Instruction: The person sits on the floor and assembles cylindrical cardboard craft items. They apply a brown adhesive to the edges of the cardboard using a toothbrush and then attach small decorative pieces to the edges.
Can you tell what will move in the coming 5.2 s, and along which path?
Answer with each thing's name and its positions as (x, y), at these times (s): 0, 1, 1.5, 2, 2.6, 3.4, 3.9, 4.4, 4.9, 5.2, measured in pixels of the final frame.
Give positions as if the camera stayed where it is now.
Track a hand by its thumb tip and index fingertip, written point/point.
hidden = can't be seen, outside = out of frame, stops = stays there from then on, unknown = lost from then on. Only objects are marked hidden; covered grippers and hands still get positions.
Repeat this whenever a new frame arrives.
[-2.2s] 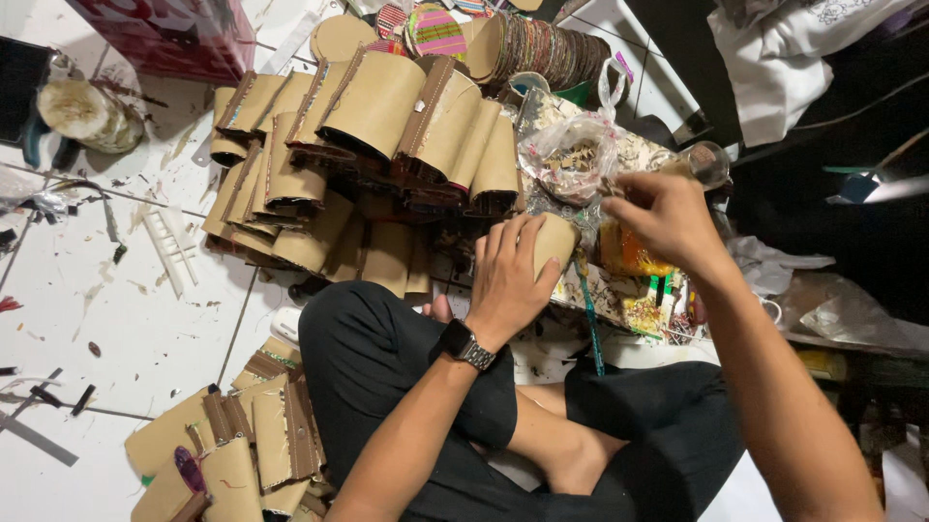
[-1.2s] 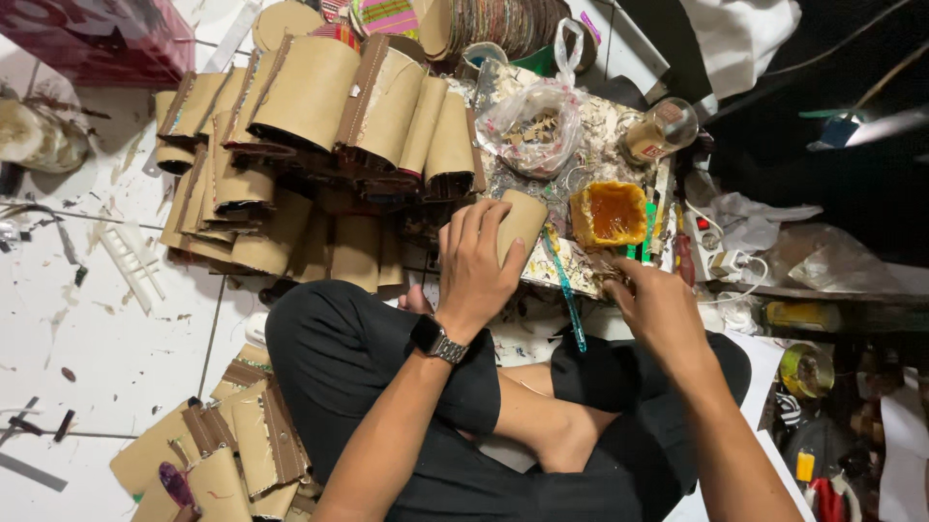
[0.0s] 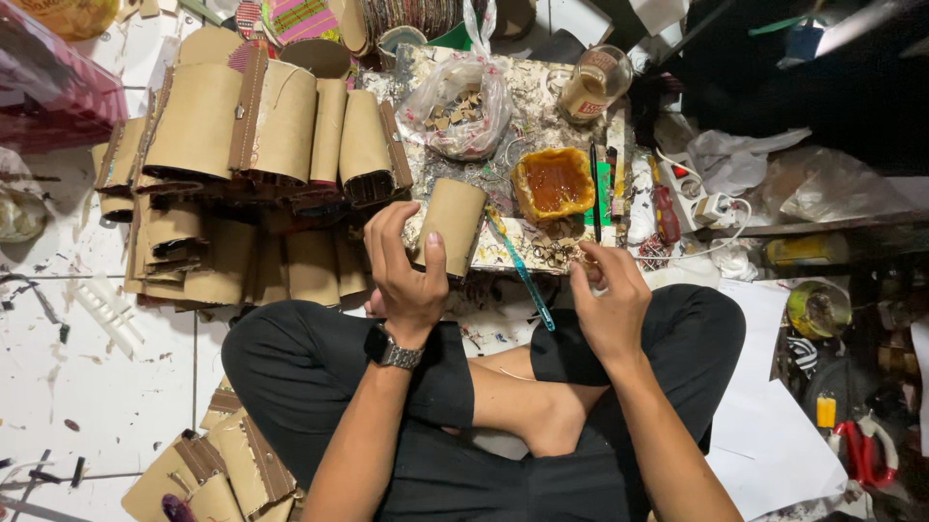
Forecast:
teal toothbrush: (521, 270) (521, 270) (521, 270) (537, 259) (593, 285) (547, 280) (515, 291) (568, 336) (579, 337) (585, 294)
small tan decorative piece: hidden hidden (514, 299) hidden hidden (468, 258) (454, 255) (470, 266) (486, 277) (498, 290)
left hand: (428, 234)/(413, 206) (428, 248)/(438, 230) (497, 302)/(511, 291) (464, 246)/(463, 245) (460, 296)/(465, 287) (456, 264)/(467, 254) (440, 259)/(447, 248) (437, 263)/(439, 240) (474, 281)/(475, 277) (485, 290)/(490, 288)
right hand: (574, 262)/(581, 243) (557, 239)/(557, 229) (525, 311)/(517, 310) (544, 297)/(553, 278) (597, 323)/(574, 321) (565, 310)/(560, 289) (534, 329)/(523, 306) (589, 370)/(580, 345) (597, 366)/(570, 354) (575, 335)/(565, 323)

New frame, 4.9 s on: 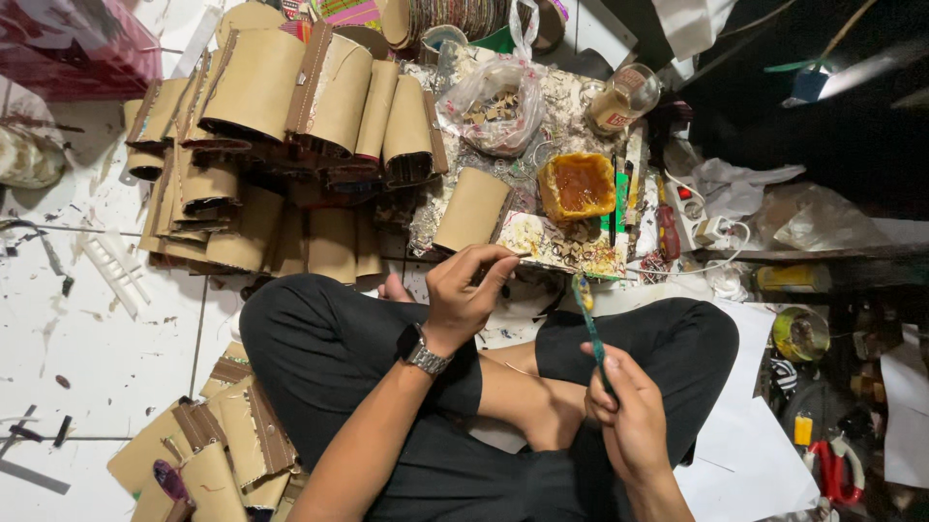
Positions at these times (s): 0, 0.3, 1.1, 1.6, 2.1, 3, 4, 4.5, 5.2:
teal toothbrush: (594, 331) (610, 285) (625, 196) (619, 189) (616, 272) (588, 313) (592, 330) (619, 203) (606, 292)
small tan decorative piece: (523, 258) (532, 272) (527, 260) (526, 259) (527, 256) (541, 291) (538, 289) (528, 269) (525, 269)
left hand: (512, 260)/(511, 258) (521, 270)/(523, 270) (516, 256)/(520, 271) (511, 254)/(516, 272) (515, 252)/(521, 262) (529, 282)/(526, 294) (524, 278)/(521, 298) (519, 259)/(519, 280) (511, 265)/(512, 279)
right hand: (609, 358)/(583, 346) (595, 324)/(585, 314) (637, 235)/(634, 215) (636, 220)/(629, 208) (634, 296)/(623, 281) (617, 333)/(609, 317) (620, 345)/(612, 328) (636, 226)/(635, 214) (639, 310)/(629, 293)

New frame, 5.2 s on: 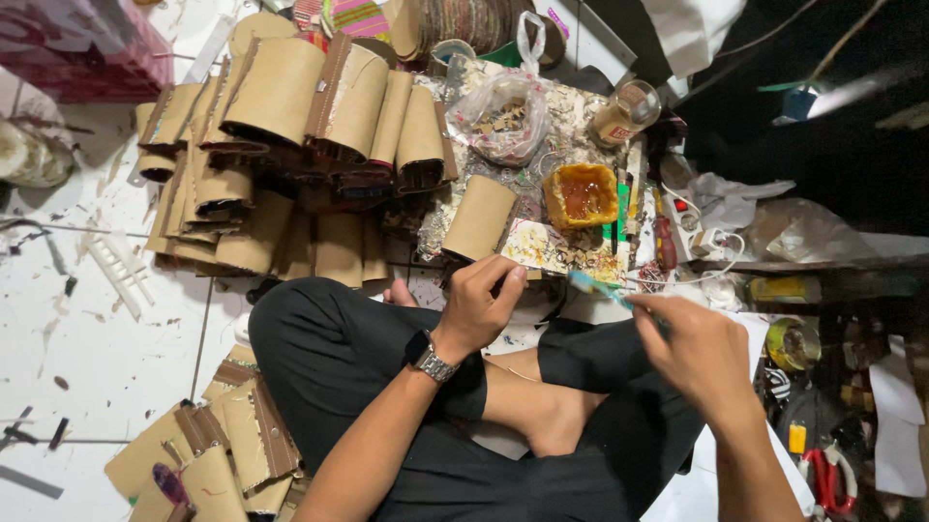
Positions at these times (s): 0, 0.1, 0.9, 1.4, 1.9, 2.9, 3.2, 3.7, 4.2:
teal toothbrush: (614, 296) (612, 308) (597, 313) (665, 272) (619, 205) (633, 312) (675, 345) (592, 318) (608, 316)
small tan decorative piece: (533, 274) (530, 272) (544, 296) (538, 285) (536, 280) (526, 272) (529, 275) (539, 296) (545, 300)
left hand: (520, 270)/(519, 284) (516, 266)/(518, 282) (533, 285)/(526, 304) (527, 277)/(529, 296) (528, 268)/(527, 289) (512, 266)/(514, 280) (515, 267)/(518, 285) (529, 284)/(519, 303) (535, 287)/(530, 309)
right hand: (640, 317)/(631, 300) (649, 337)/(637, 321) (625, 338)/(618, 323) (683, 300)/(688, 287) (636, 222)/(640, 220) (662, 339)/(665, 328) (696, 363)/(696, 353) (619, 341)/(611, 328) (635, 339)/(629, 327)

